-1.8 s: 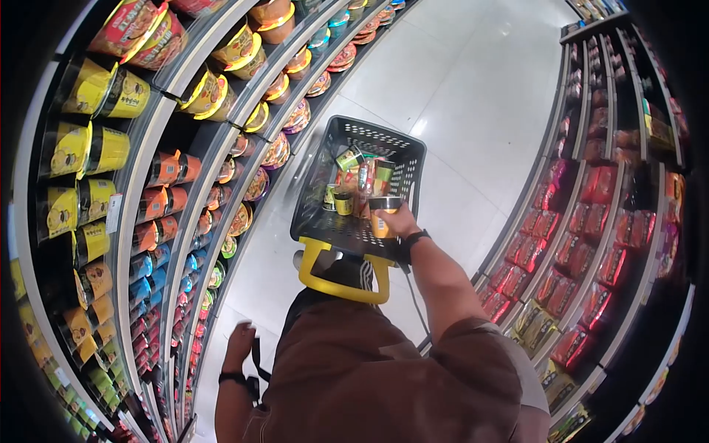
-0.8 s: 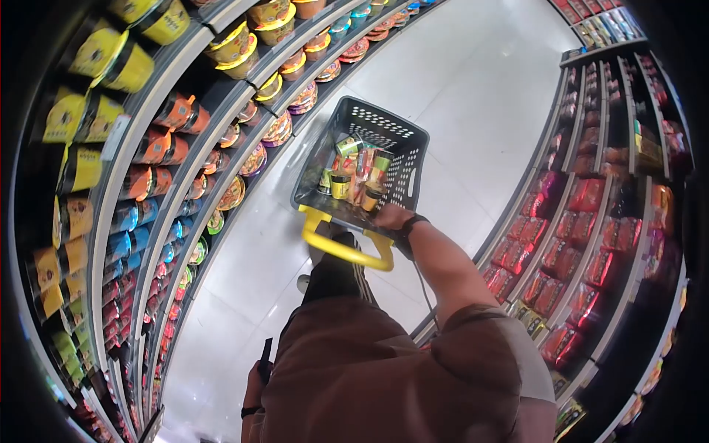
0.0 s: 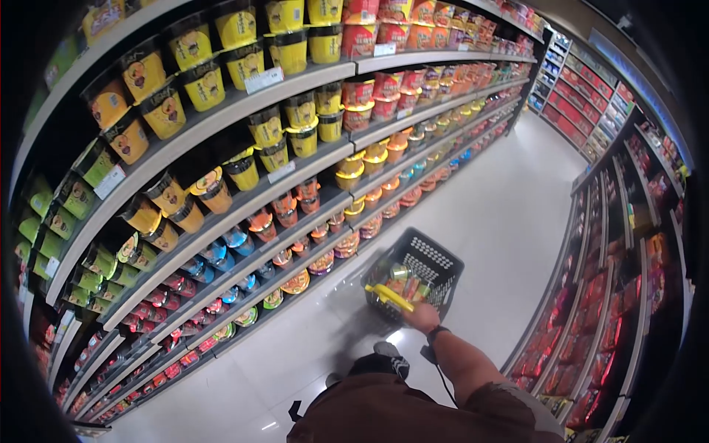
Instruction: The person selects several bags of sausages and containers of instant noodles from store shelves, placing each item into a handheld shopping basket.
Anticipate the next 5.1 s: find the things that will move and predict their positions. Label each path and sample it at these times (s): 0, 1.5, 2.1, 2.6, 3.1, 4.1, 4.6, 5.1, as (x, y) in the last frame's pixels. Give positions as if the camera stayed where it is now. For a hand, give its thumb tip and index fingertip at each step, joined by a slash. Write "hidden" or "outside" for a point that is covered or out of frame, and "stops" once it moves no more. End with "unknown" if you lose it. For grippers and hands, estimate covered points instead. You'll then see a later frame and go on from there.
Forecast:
black shopping basket with yellow handle: (414, 277) (411, 287) (372, 329) (356, 336) (351, 349) (349, 359) (333, 365) (298, 383)
left hand: (292, 395)/(294, 395) (350, 438)/(349, 438) (305, 436)/(307, 432) (318, 417)/(322, 415) (351, 414)/(348, 407) (363, 420)/(360, 419) (349, 426)/(348, 424) (328, 431)/(326, 429)
right hand: (402, 311)/(410, 309) (389, 322)/(393, 315) (354, 390)/(358, 378) (373, 401)/(371, 392) (388, 409)/(381, 401) (382, 413)/(380, 402) (370, 422)/(368, 406) (347, 431)/(344, 414)

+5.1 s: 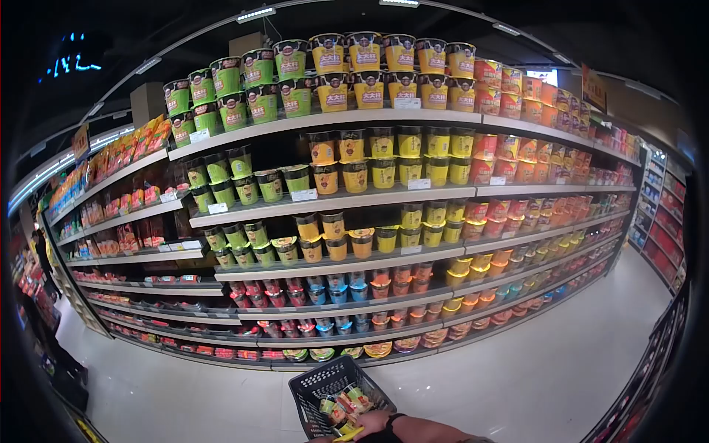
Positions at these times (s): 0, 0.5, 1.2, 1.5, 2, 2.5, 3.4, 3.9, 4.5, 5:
black shopping basket with yellow handle: (341, 399) (341, 393) (343, 381) (344, 377) (344, 374) (352, 363) (355, 357) (355, 352) (351, 361) (346, 358)
yellow noodle cup with black rim: (412, 216) (412, 216) (412, 216) (412, 216) (412, 216) (412, 216) (413, 218) (411, 221) (411, 224) (408, 300)
left hand: (339, 437)/(337, 438) (330, 429)/(329, 429) (316, 418)/(312, 414) (317, 408)/(313, 403) (326, 401)/(324, 403) (323, 397)/(320, 397) (321, 387)/(316, 390) (323, 387)/(317, 388) (320, 391)/(315, 398) (320, 388)/(317, 390)
right hand: (356, 439)/(363, 430) (355, 431)/(360, 424) (421, 436)/(420, 438) outside (434, 416)/(435, 420) (418, 296)/(416, 299) (408, 218)/(424, 210) (405, 221)/(420, 216) (406, 229)/(420, 213) (412, 292)/(413, 281)

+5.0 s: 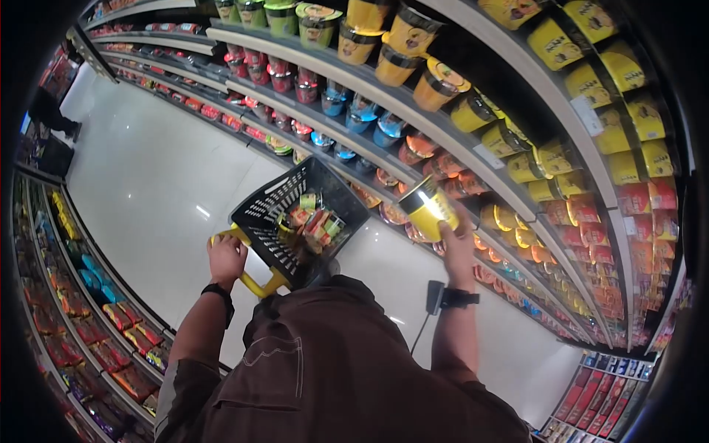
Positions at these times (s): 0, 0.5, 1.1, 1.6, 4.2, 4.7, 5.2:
yellow noodle cup with black rim: (429, 209) (346, 238) (323, 220) stops
right hand: (441, 223)/(456, 204) (354, 239)/(362, 239) (333, 240)/(338, 242) (368, 305)/(368, 309) unknown

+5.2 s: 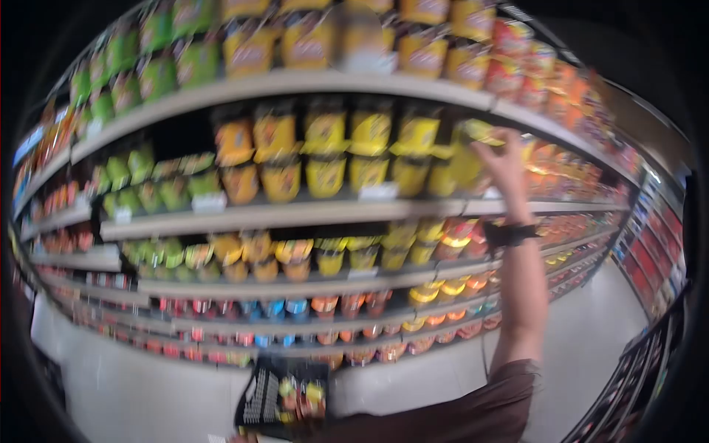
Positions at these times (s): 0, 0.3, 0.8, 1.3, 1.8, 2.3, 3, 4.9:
black shopping basket with yellow handle: (284, 396) (273, 401) (265, 409) (265, 404) (264, 398) (268, 402) (284, 403) hidden
yellow noodle cup with black rim: (471, 152) (448, 212) (355, 357) (327, 394) (306, 401) (313, 406) (313, 406) hidden
left hand: (243, 428)/(239, 429) (251, 436)/(249, 436) (251, 438)/(250, 438) (251, 437)/(250, 439) (251, 438)/(251, 440) (253, 438)/(250, 435) (254, 440)/(252, 441) unknown
right hand: (473, 143)/(494, 135) (437, 222)/(450, 202) (321, 376)/(326, 359) (301, 404)/(301, 389) (292, 408)/(287, 396) (337, 419)/(338, 414) (372, 391)/(373, 390) unknown

